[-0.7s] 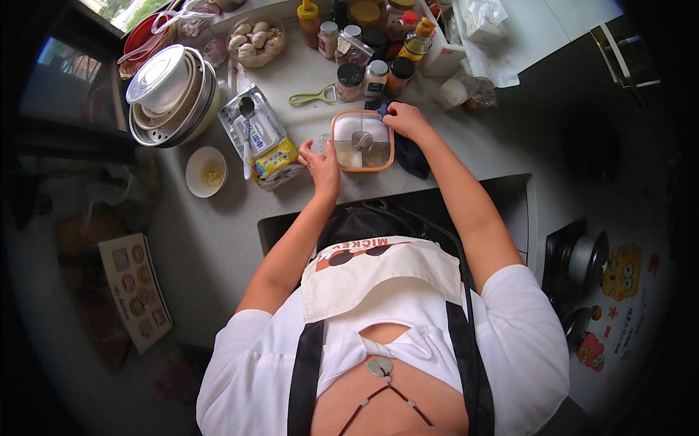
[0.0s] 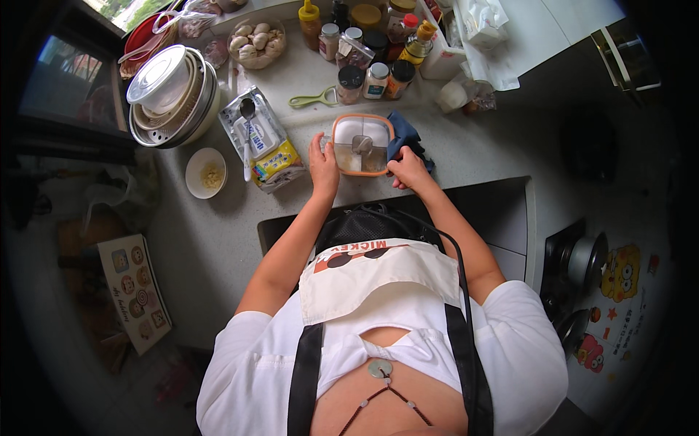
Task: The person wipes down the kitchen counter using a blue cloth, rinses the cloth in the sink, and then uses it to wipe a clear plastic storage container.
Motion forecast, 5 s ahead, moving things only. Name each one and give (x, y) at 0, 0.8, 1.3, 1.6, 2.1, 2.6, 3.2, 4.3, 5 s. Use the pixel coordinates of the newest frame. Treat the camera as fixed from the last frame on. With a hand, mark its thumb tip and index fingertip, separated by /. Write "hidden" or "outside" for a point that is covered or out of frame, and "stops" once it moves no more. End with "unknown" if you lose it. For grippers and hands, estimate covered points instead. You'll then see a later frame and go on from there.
clear plastic container with orange rim: (363, 145) (371, 134) stops
blue cloth: (406, 137) (406, 137) (406, 137) (419, 148) (408, 132) (396, 133) (404, 133) (430, 154) (395, 148)
left hand: (328, 143)/(323, 134) (344, 151)/(337, 143) (342, 152)/(336, 142) (343, 152)/(337, 143) (345, 152)/(336, 142) (343, 158)/(338, 142) stops
right hand: (391, 163)/(397, 162) (401, 141)/(404, 143) (425, 146)/(427, 144) (415, 123)/(412, 117) (396, 151)/(390, 147) (355, 151)/(350, 128) (392, 168)/(380, 158) (436, 135)/(445, 121) (395, 145)/(396, 131)

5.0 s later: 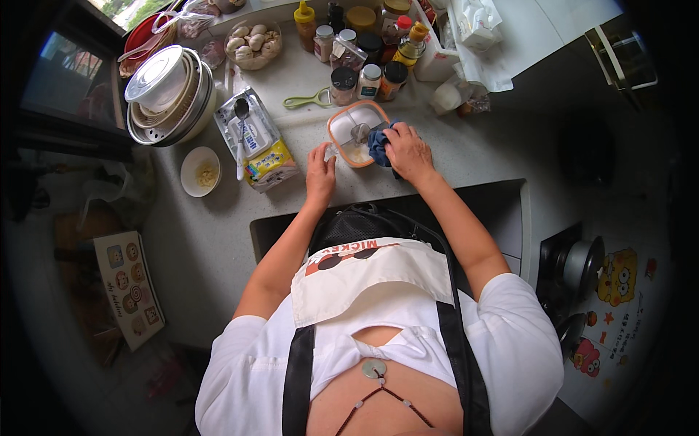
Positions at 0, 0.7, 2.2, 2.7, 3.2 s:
blue cloth: (382, 147) (389, 157) (390, 143) (380, 154) (378, 132)
right hand: (387, 146)/(388, 132) (402, 153)/(398, 139) (365, 167)/(358, 151) (389, 177)/(372, 162) (340, 154)/(337, 128)

